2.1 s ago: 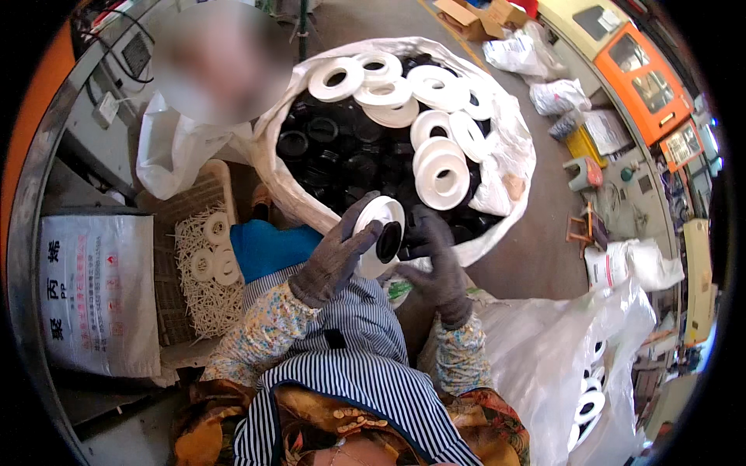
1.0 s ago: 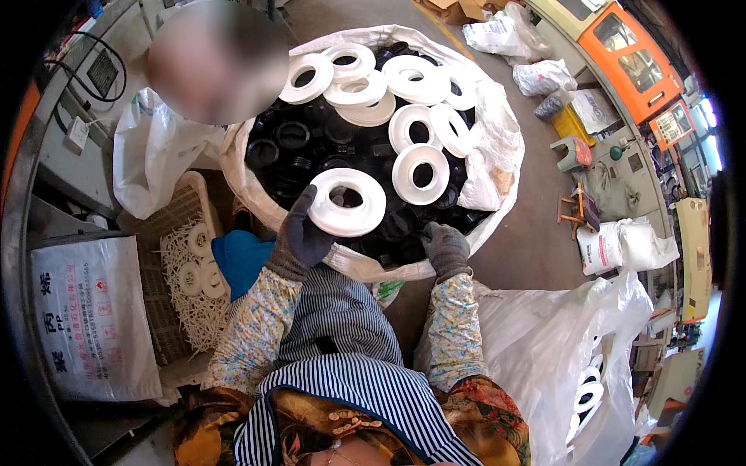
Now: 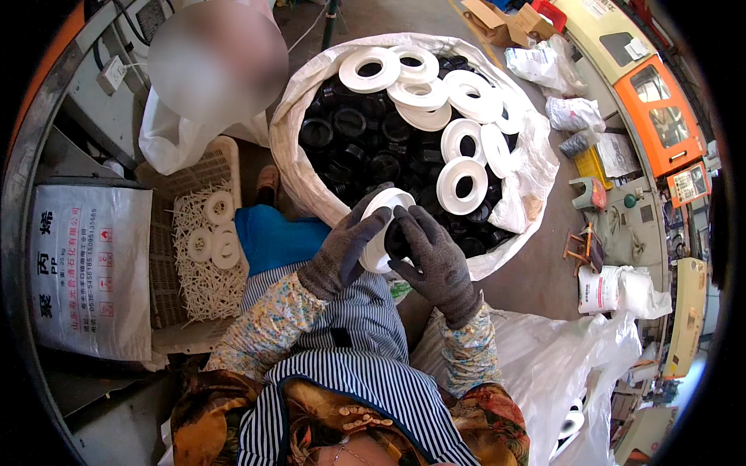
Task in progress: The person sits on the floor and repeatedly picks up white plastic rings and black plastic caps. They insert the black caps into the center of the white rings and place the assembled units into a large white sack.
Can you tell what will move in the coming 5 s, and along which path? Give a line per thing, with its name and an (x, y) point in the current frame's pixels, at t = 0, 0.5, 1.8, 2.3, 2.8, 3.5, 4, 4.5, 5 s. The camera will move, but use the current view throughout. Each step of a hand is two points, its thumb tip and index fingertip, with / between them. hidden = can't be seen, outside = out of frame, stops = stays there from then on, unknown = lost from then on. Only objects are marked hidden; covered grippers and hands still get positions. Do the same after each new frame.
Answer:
white plastic ring: (386, 230) (395, 237) (546, 285) hidden hidden hidden hidden hidden hidden
white plastic ring: (462, 185) (462, 185) (462, 185) (457, 182) (379, 192) (377, 225) (384, 240) (392, 239) (397, 246)
black plastic cap: hidden hidden hidden hidden hidden (391, 233) (398, 246) (404, 244) (405, 252)
left hand: (383, 217)/(389, 196) (392, 247)/(407, 214) (429, 189)/(428, 187) (453, 170)/(443, 164) (341, 177)/(363, 171) (375, 209)/(385, 196) (384, 220)/(395, 206) (396, 220)/(393, 203) (398, 234)/(401, 211)
right hand: (397, 259)/(403, 213) (409, 268)/(413, 218) (507, 294)/(502, 273) (443, 234)/(444, 218) (430, 229)/(432, 206) (386, 256)/(393, 201) (391, 267)/(404, 210) (397, 262)/(424, 213) (406, 260)/(428, 221)

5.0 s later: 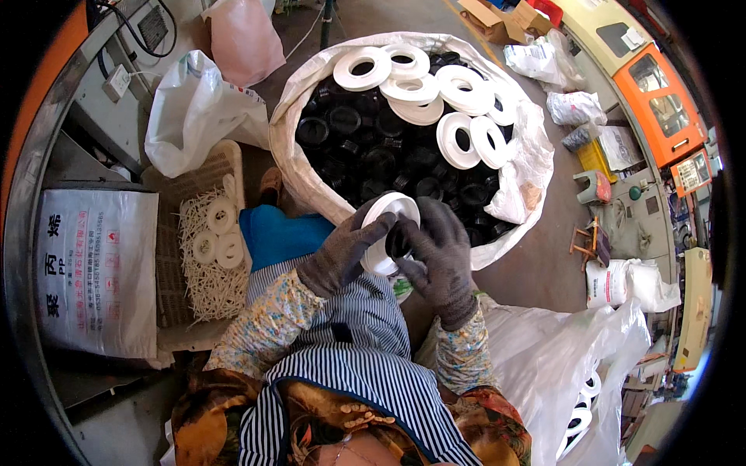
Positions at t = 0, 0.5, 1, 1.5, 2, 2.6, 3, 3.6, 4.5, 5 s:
white plastic ring: (389, 233) (416, 240) hidden hidden hidden hidden hidden hidden hidden hidden
white plastic ring: (362, 69) (362, 69) (364, 69) (356, 192) (377, 229) (387, 233) (395, 235) (375, 229) (376, 232) (381, 233)
black plastic cap: (399, 240) (425, 246) hidden hidden hidden hidden hidden hidden hidden hidden
black plastic cap: hidden hidden hidden (388, 197) (388, 236) (401, 239) (409, 231) (417, 224) (386, 241) (390, 242)
left hand: (390, 222)/(395, 201) (397, 200)/(404, 187) (366, 92)/(374, 64) (330, 165)/(353, 164) (371, 210)/(383, 189) (383, 213)/(389, 192) (388, 232)/(391, 200) (369, 241)/(371, 208) (371, 209)/(381, 195) (379, 239)/(382, 194)
right hand: (400, 248)/(421, 209) (434, 249)/(431, 229) (426, 211)/(429, 175) (406, 187)/(401, 171) (381, 255)/(390, 198) (402, 240)/(428, 204) (411, 249)/(420, 210) (421, 242)/(432, 211) (384, 260)/(388, 213) (388, 263)/(391, 212)

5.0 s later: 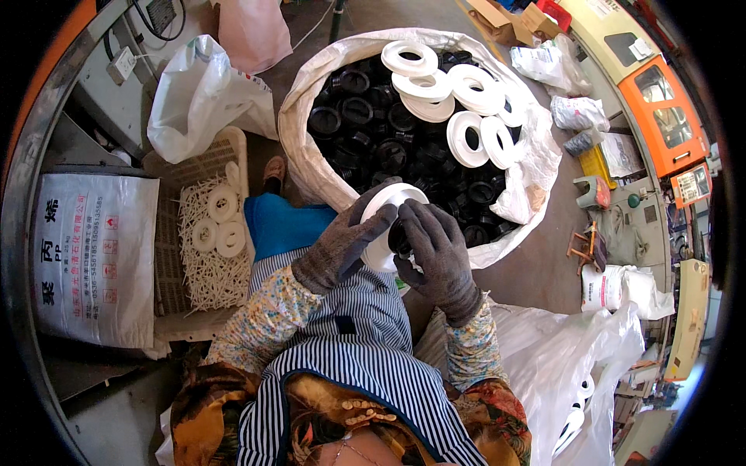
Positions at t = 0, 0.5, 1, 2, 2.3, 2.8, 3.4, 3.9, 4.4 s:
white plastic ring: (393, 227) (387, 224) (389, 224) (394, 239) (534, 217) hidden hidden hidden hidden
white plastic ring: (409, 58) (409, 58) (409, 58) (409, 58) (409, 58) (404, 70) (392, 171) (381, 214) (374, 217)
black plastic cap: (402, 236) (397, 235) (399, 233) (401, 244) (538, 230) hidden hidden hidden hidden
black plastic cap: hidden hidden hidden hidden hidden hidden (434, 194) (394, 221) (387, 225)
left hand: (390, 234)/(396, 189) (386, 216)/(398, 183) (389, 210)/(396, 184) (397, 206)/(406, 194) (414, 132)/(406, 120) (402, 62)/(376, 54) (373, 163)/(384, 156) (373, 209)/(371, 193) (367, 212)/(371, 195)
right hand: (398, 258)/(406, 207) (390, 257)/(402, 202) (397, 264)/(403, 209) (424, 239)/(425, 217) (544, 264)/(532, 221) (403, 223)/(411, 182) (449, 193)/(448, 170) (386, 241)/(403, 187) (374, 256)/(396, 197)

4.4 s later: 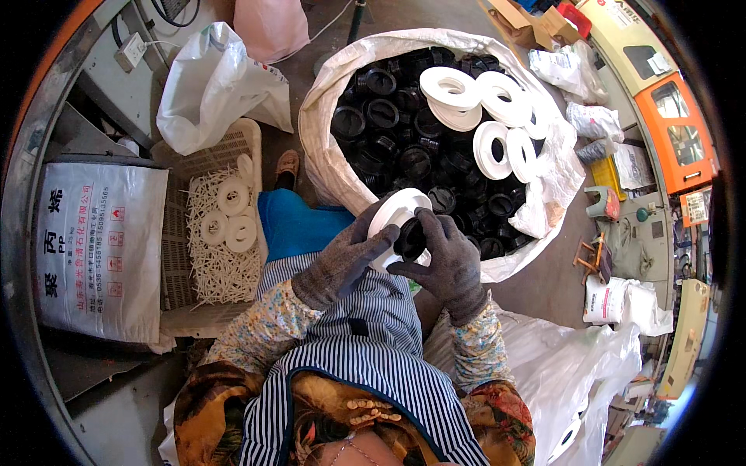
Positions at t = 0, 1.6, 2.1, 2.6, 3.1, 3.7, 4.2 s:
white plastic ring: (399, 230) (438, 243) hidden hidden hidden hidden hidden
white plastic ring: (450, 87) (450, 87) (452, 91) (397, 194) (404, 227) (402, 234) (410, 237)
black plastic cap: (410, 238) (444, 247) hidden hidden hidden hidden hidden
black plastic cap: hidden hidden (441, 201) (451, 199) (415, 228) (414, 242) (420, 246)
left hand: (394, 227)/(395, 204) (426, 220)/(430, 204) (444, 112)/(459, 87) (383, 172)/(395, 166) (398, 230)/(392, 186) (398, 254)/(406, 202) (404, 255)/(426, 213)
right hand: (395, 268)/(421, 209) (456, 255)/(453, 237) (450, 219)/(454, 193) (433, 215)/(460, 182) (411, 254)/(429, 199) (413, 265)/(418, 213) (422, 262)/(414, 231)

